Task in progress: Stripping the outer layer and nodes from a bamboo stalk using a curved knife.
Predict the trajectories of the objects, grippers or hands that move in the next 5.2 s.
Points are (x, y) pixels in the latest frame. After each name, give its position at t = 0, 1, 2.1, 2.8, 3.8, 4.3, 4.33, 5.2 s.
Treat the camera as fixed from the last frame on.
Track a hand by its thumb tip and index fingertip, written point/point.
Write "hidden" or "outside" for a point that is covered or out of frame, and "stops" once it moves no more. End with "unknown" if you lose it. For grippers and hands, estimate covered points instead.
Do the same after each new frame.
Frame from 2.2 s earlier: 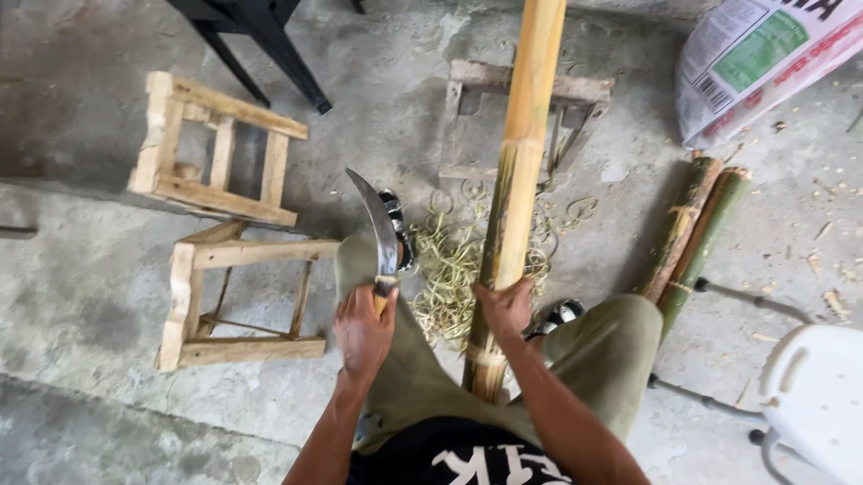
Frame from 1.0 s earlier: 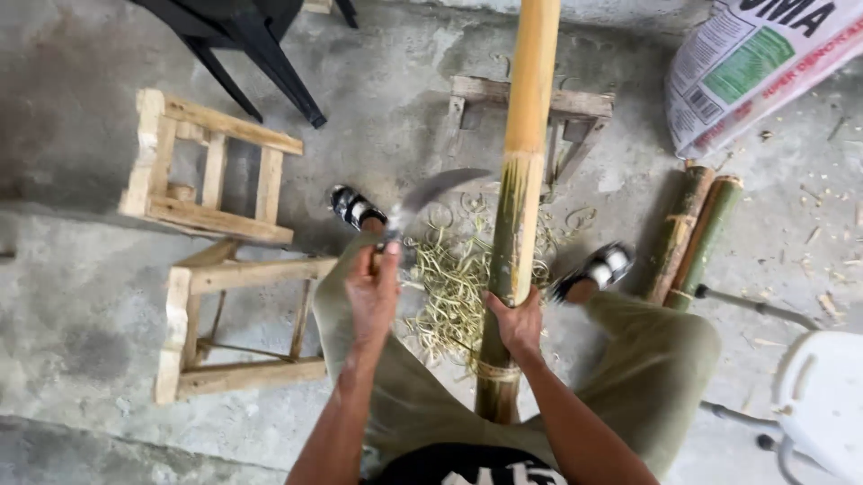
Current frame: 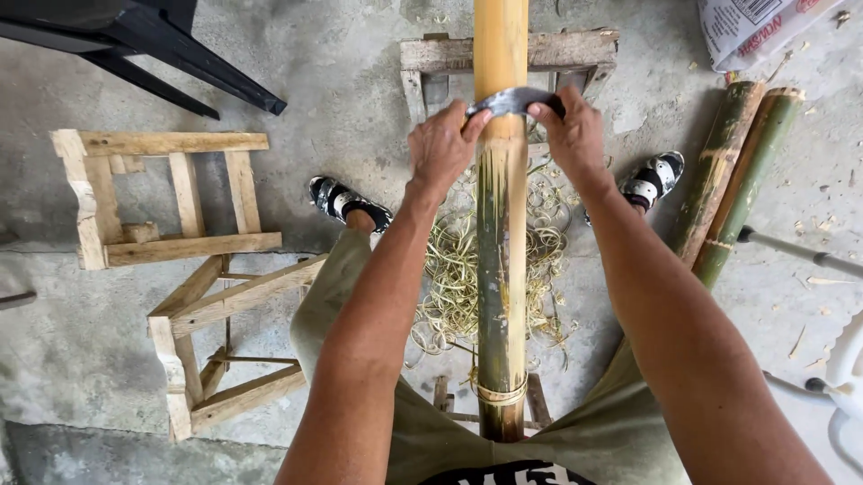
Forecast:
curved knife: (510, 100) (504, 302) (505, 159) (493, 350) (502, 185) (487, 333) (487, 336) (498, 131)
left hand: (489, 114)/(467, 126) (485, 315)/(463, 325) (487, 169)/(466, 181) (471, 359)/(450, 365) (482, 192)/(462, 199) (470, 341)/(451, 340) (467, 349)/(448, 348) (479, 139)/(461, 145)
right hand: (529, 111)/(553, 112) (532, 309)/(545, 314) (533, 168)/(553, 172) (525, 356)/(542, 365) (524, 195)/(547, 197) (527, 337)/(536, 347) (524, 345)/(534, 357) (519, 140)/(545, 138)

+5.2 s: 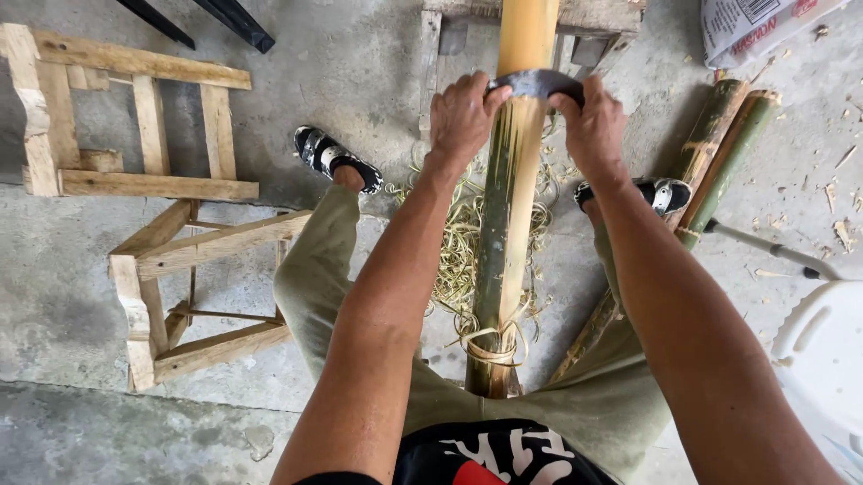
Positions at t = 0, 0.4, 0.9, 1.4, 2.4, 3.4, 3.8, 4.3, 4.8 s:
curved knife: (529, 82) (521, 170) (494, 289) (512, 139) (505, 245) (521, 66) (511, 170) (477, 310) (514, 93)
left hand: (509, 88)/(486, 94) (501, 176)/(477, 178) (475, 295)/(454, 297) (489, 143)/(470, 161) (487, 249)/(467, 243) (500, 80)/(480, 90) (491, 178)/(473, 181) (459, 308)/(441, 307) (495, 98)/(475, 112)
right hand: (551, 93)/(575, 95) (547, 184)/(567, 194) (524, 300)/(537, 311) (543, 144)/(557, 155) (528, 259)/(555, 270) (549, 81)/(571, 83) (540, 182)/(560, 190) (503, 325)/(526, 340) (546, 98)/(566, 109)

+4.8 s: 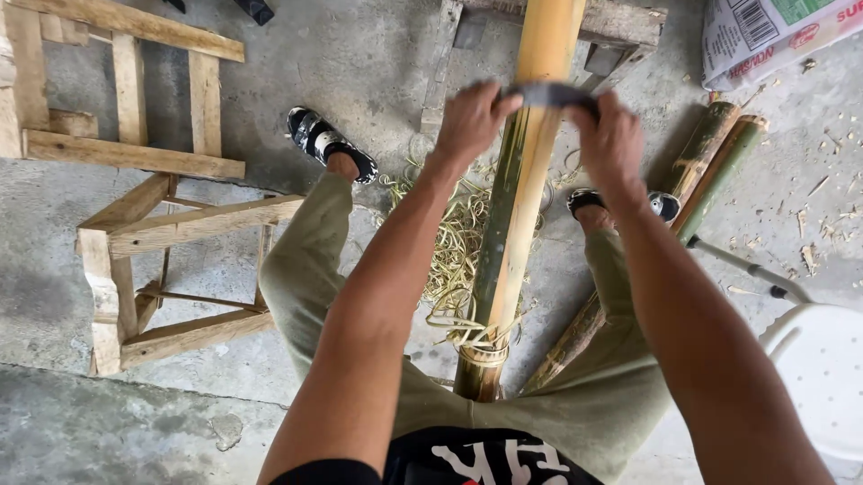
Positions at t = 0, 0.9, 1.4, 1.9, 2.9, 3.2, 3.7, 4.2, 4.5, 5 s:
curved knife: (541, 93) (514, 228) (487, 299) (545, 47) (498, 247) (476, 305) (541, 67) (529, 137) (507, 223) (476, 323)
left hand: (521, 96)/(497, 109) (495, 234)/(477, 231) (469, 300)/(450, 301) (527, 55)/(503, 65) (479, 250)/(462, 249) (459, 303)/(439, 301) (520, 72)/(495, 86) (508, 142)/(486, 146) (484, 228)/(469, 228) (458, 323)/(446, 323)
right hand: (574, 102)/(591, 115) (538, 248)/(563, 263) (512, 323)/(532, 332) (576, 61)/(597, 72) (528, 269)/(547, 287) (500, 334)/(521, 345) (579, 79)/(597, 87) (560, 154)/(583, 167) (537, 244)/(559, 257) (502, 351)/(523, 359)

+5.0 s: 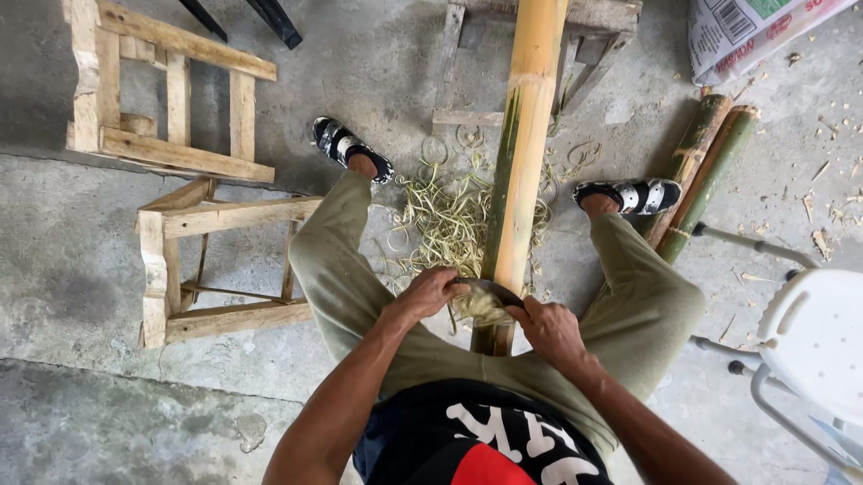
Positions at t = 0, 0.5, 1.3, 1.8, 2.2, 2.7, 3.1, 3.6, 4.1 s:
curved knife: (485, 287) (354, 161) (313, 159) (300, 161) (306, 159) (306, 154) (316, 172) stops
bunch of curly bamboo shavings: (479, 307) (485, 292) (476, 298) (494, 287) (505, 284) (439, 213) (401, 188) hidden hidden
left hand: (468, 290)/(457, 292) (344, 218)/(347, 227) (322, 209)/(338, 218) (310, 213)/(330, 221) (316, 212)/(335, 221) (315, 209)/(334, 220) (316, 215)/(332, 225) stops
right hand: (511, 308)/(531, 318) (476, 317)/(480, 249) (500, 263)/(488, 266) (483, 221)/(528, 176) (519, 291)/(528, 289) (445, 214)/(454, 222) (420, 197)/(418, 193) (523, 281)/(530, 265) (536, 271)/(541, 276)

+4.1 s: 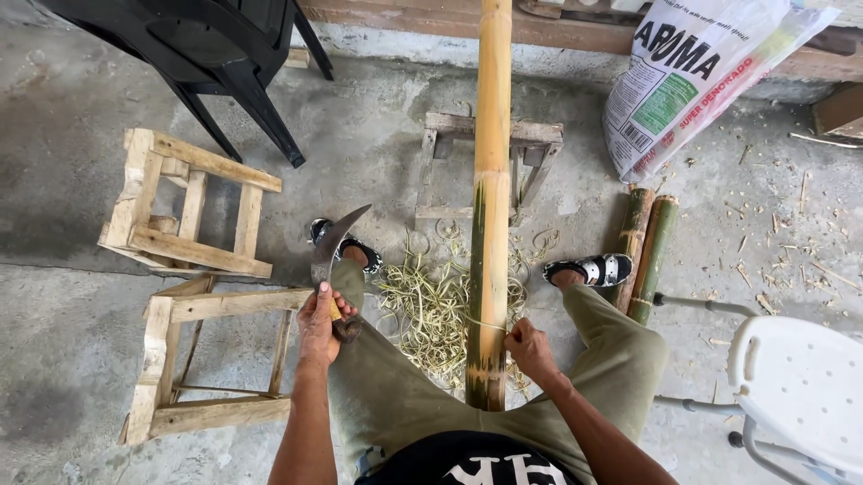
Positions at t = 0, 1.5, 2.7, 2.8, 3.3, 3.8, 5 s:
curved knife: (326, 248) (355, 225) (490, 153) (490, 146) (482, 196) (480, 292) (482, 227)
long partly peeled bamboo stalk: (491, 209) (478, 203) (474, 216) stops
left hand: (326, 284)/(336, 295) (352, 265)/(359, 279) (476, 154)/(455, 168) (479, 149)/(457, 163) (472, 199)/(448, 210) (464, 297)/(442, 308) (468, 230)/(446, 242)
right hand: (509, 333)/(515, 338) (470, 300)/(473, 301) (505, 156)/(512, 160) (501, 154)/(515, 161) (498, 206)/(510, 216) (502, 300)/(512, 309) (499, 234)/(514, 246)

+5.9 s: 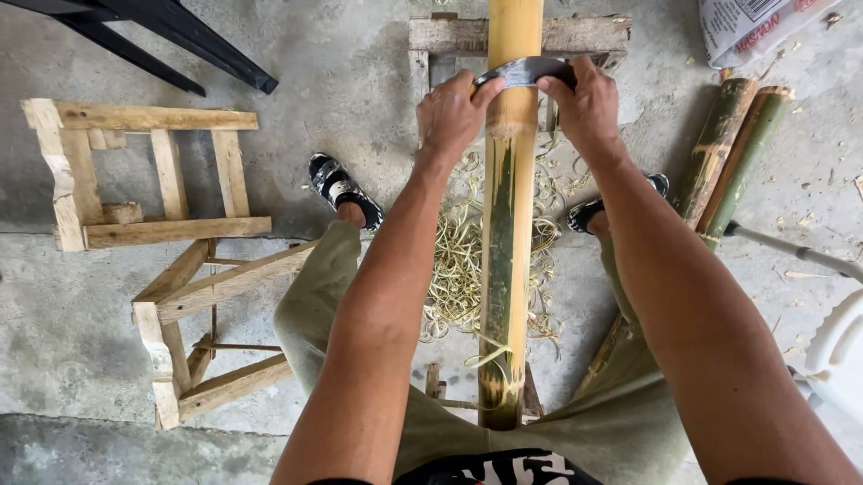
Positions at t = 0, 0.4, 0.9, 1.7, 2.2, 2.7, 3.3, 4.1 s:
curved knife: (518, 71) (513, 156) (503, 307) (517, 96) (510, 254) (504, 224) (512, 100) (506, 107)
left hand: (500, 85)/(475, 104) (498, 163)/(468, 177) (486, 315)/(461, 320) (497, 107)/(474, 124) (491, 264)/(468, 270) (477, 234)/(462, 249) (493, 126)/(473, 148) (487, 127)/(472, 148)
right hand: (540, 78)/(562, 82) (535, 160)/(556, 164) (532, 315)/(547, 326) (535, 104)/(565, 108) (538, 264)/(555, 271) (535, 227)/(548, 236) (537, 103)/(556, 104) (533, 111)/(557, 110)

